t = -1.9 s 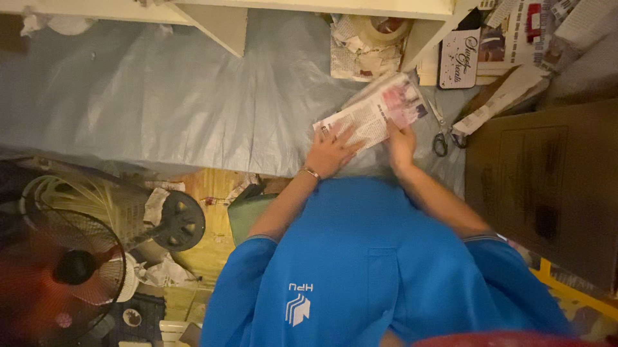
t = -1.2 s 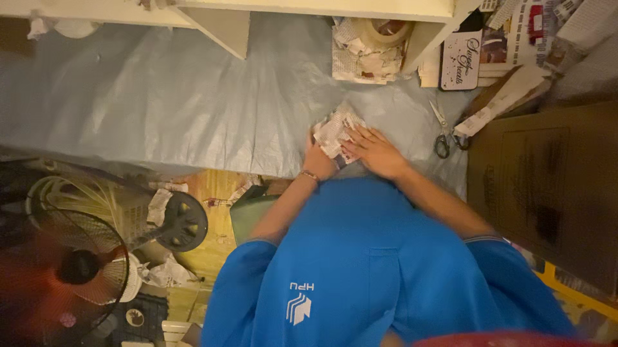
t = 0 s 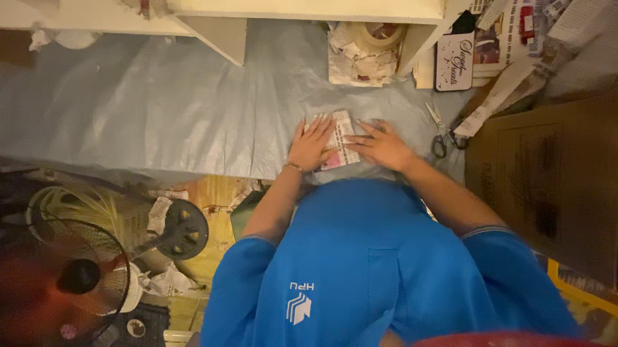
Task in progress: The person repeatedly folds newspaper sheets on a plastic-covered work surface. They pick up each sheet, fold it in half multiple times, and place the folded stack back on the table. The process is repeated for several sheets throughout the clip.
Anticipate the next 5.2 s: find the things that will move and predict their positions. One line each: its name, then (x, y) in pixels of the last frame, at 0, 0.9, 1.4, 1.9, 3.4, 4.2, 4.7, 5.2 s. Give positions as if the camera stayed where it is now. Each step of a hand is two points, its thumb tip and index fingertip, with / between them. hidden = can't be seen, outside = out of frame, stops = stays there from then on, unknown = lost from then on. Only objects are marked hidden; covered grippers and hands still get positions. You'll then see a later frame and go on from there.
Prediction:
newspaper sheet with pink picture and text: (335, 141) (334, 136) (338, 137) (341, 136) (341, 135) (335, 125) hidden hidden
left hand: (338, 153)/(336, 121) (321, 137)/(310, 136) (326, 153)/(332, 131) (336, 156)/(334, 131) (337, 160)/(332, 134) (332, 147)/(333, 127) (313, 47)/(304, 29) (346, 60)/(345, 61)
right hand: (364, 155)/(349, 145) (345, 126)/(352, 127) (387, 101)/(396, 92) (431, 46)/(481, 25) (346, 165)/(335, 143) (360, 59)/(373, 29) (366, 60)/(371, 53) (371, 59)/(371, 51)

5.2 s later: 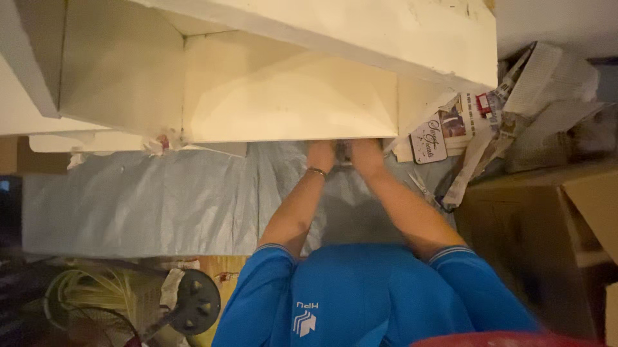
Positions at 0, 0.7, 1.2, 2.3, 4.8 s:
left hand: (333, 140)/(333, 139) (346, 146)/(338, 132) (349, 156)/(337, 132) (322, 227)/(314, 205) unknown
right hand: (354, 138)/(354, 131) (354, 135)/(356, 125) (355, 136)/(356, 128) (415, 142)/(440, 131) (418, 217)/(432, 196)

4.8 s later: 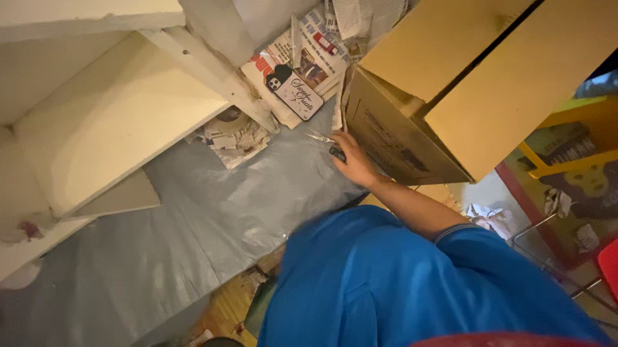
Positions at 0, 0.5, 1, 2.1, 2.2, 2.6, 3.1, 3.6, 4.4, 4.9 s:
pale newspaper sheet with dense text: (365, 15) (365, 15) (365, 15) (374, 6) (374, 7) (290, 62) (269, 140) (281, 182) (286, 187) (284, 190)
right hand: (333, 159)/(331, 136) (330, 156)/(326, 137) (316, 136)/(314, 116) (322, 38)/(348, 22) (319, 39)/(348, 24) (285, 128)/(295, 97) (300, 197)/(285, 189) (289, 172)/(285, 152) (300, 189)/(304, 178) (301, 182)/(302, 178)

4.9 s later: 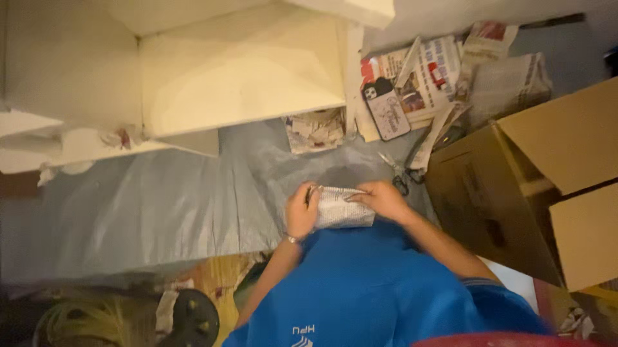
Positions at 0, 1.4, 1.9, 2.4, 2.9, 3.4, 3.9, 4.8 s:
pale newspaper sheet with dense text: (343, 207) (258, 128) (261, 134) (250, 137) stops
crumpled newspaper sheet with red and brown photos: (433, 137) (433, 137) (433, 137) (433, 137) (424, 143) (382, 181) (372, 180) (337, 181)
left hand: (320, 191)/(313, 185) (275, 116)/(282, 128) (276, 132)/(277, 160) (384, 183)/(376, 169) (385, 152)/(382, 153) (348, 197)/(356, 197) (328, 191)/(340, 190) (296, 193)/(289, 191)
right hand: (352, 200)/(354, 197) (383, 199)/(380, 196) (383, 201)/(382, 196) (395, 213)/(398, 209) (395, 208)/(399, 200) (391, 186)/(381, 179) (411, 199)/(409, 171) (382, 188)/(379, 190)

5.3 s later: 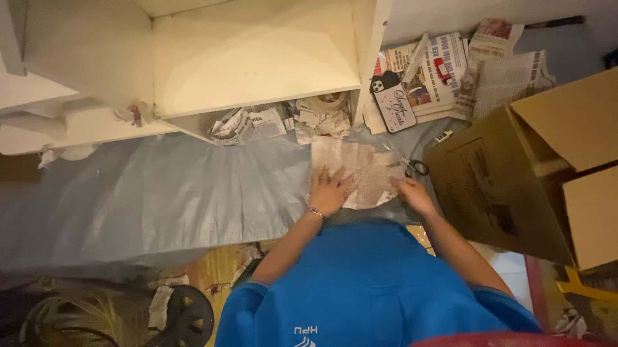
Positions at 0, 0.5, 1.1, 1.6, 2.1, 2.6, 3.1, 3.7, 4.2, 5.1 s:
crumpled newspaper sheet with red and brown photos: (354, 173) (336, 178) (333, 170) (335, 173) (334, 172) (332, 173) (331, 167) (333, 169) (333, 169) (345, 179)
left hand: (348, 194)/(354, 175) (334, 190)/(342, 166) (332, 194)/(317, 173) (325, 191)/(336, 171) (337, 192)/(330, 162) (332, 197)/(326, 162) (321, 186)/(325, 174) (315, 178)/(303, 175) (323, 190)/(333, 170) (324, 199)/(327, 173)
right hand: (390, 180)/(387, 182) (348, 207)/(337, 190) (331, 197)/(328, 168) (346, 191)/(346, 166) (347, 194)/(355, 158) (349, 216)/(332, 185) (353, 183)/(352, 181) (350, 159)/(356, 162) (350, 168)/(365, 166) (359, 205)/(351, 202)

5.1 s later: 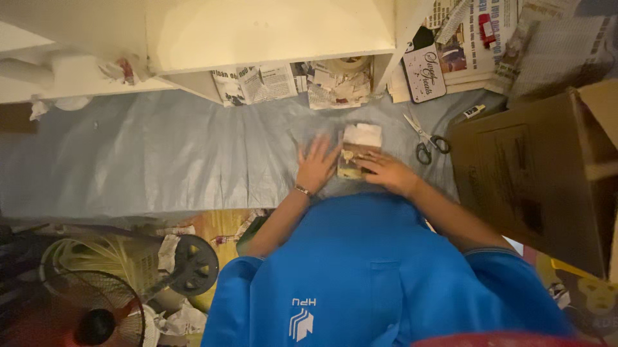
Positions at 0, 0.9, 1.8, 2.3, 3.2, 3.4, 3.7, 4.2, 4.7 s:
crumpled newspaper sheet with red and brown photos: (359, 151) (359, 145) (358, 143) (362, 140) (351, 140) (282, 77) hidden hidden hidden
left hand: (333, 168)/(339, 142) (348, 154)/(340, 155) (343, 158)/(345, 138) (355, 154)/(354, 130) (338, 149)/(343, 139) (280, 108)/(274, 85) (275, 86)/(257, 71) (271, 74)/(261, 66) (273, 116)/(259, 99)
right hand: (370, 179)/(362, 175) (370, 142)/(378, 127) (365, 164)/(368, 136) (364, 163)/(374, 133) (375, 156)/(371, 141) (391, 161)/(389, 144) (388, 175)/(386, 152) (378, 165)/(383, 151) (500, 63)/(521, 55)

